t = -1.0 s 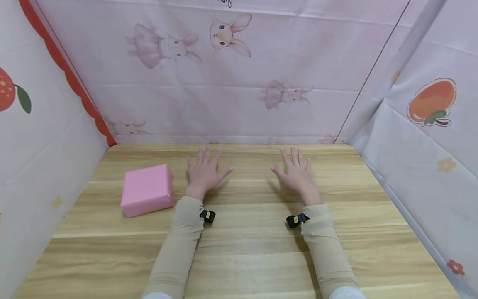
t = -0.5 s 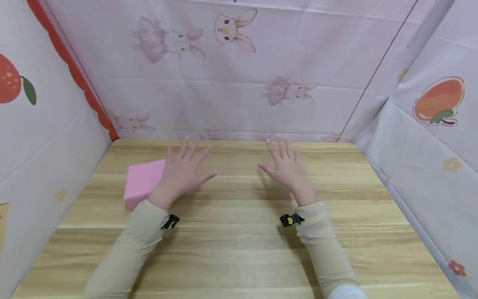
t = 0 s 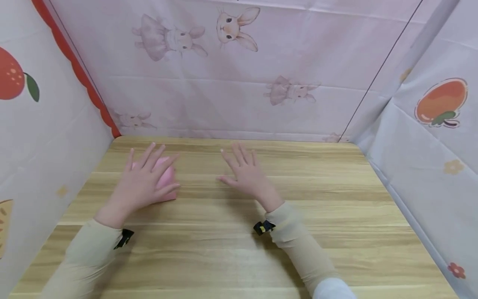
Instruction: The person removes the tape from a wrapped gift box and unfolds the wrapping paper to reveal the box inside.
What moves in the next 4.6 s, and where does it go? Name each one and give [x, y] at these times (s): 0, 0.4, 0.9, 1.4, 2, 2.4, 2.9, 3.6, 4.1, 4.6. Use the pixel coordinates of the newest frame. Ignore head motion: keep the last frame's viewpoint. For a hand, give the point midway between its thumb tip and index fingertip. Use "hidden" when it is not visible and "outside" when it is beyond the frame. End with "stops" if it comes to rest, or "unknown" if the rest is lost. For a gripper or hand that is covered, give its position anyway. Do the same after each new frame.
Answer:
gift box wrapped in pink paper: [155, 181] [155, 181] [155, 181] [153, 182] [165, 181] [177, 181] [193, 184] [217, 187] [232, 187] [244, 186]
left hand: [174, 171] [149, 183] [135, 193] [137, 193] [151, 191] [163, 192] [180, 193] [204, 198] [220, 196] [232, 194]
right hand: [217, 163] [181, 176] [154, 195] unknown

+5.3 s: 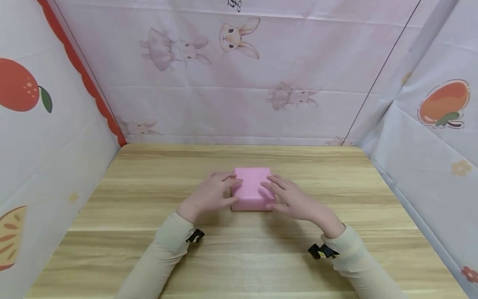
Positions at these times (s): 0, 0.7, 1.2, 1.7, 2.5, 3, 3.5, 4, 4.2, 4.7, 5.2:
gift box wrapped in pink paper: [252, 189] [252, 189] [253, 188] [254, 189] [262, 181] [260, 176] [254, 177] [253, 180] [253, 181] stops
left hand: [239, 189] [232, 173] [234, 184] [235, 188] [240, 183] [237, 178] [231, 173] [231, 174] [232, 175] [234, 182] [235, 186]
right hand: [262, 194] [272, 176] [266, 186] [265, 188] [273, 173] [277, 172] [272, 172] [270, 175] [269, 176] [266, 181] [261, 186]

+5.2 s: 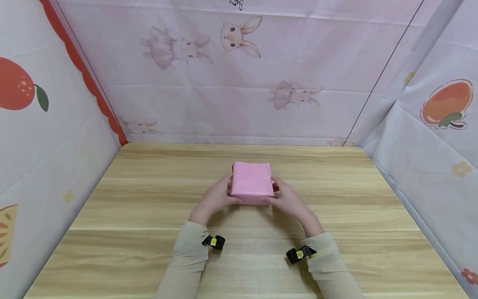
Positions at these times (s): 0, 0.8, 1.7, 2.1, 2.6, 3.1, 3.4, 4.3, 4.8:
left hand: [235, 186] [231, 176] [232, 180] stops
right hand: [262, 186] [268, 174] [252, 168] [249, 166] [248, 166] [246, 162] [249, 158] [256, 161] [260, 172]

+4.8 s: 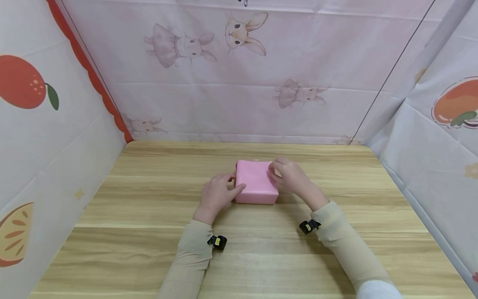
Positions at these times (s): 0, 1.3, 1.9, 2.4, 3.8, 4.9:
right hand: [265, 172] [266, 177] [271, 173] [280, 173] [293, 181] [276, 169]

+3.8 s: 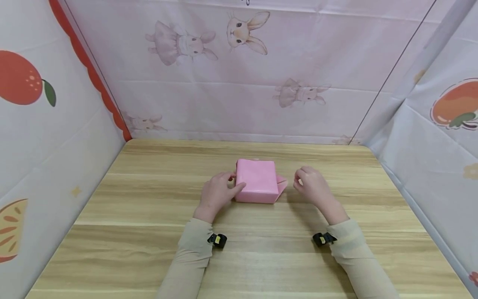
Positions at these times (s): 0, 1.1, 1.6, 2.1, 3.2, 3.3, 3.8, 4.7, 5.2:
right hand: [293, 180] [276, 168] [271, 175] stops

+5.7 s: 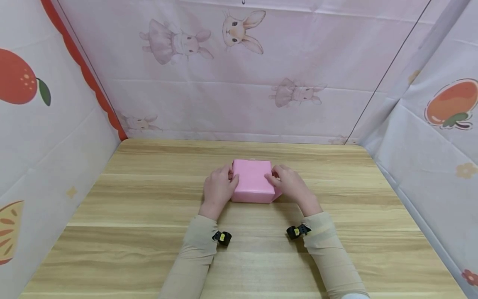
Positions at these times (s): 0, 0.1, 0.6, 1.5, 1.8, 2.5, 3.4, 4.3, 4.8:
left hand: [232, 175] [232, 175] [231, 173] [233, 173] [232, 173] [233, 174] [228, 171] [220, 173] [210, 173]

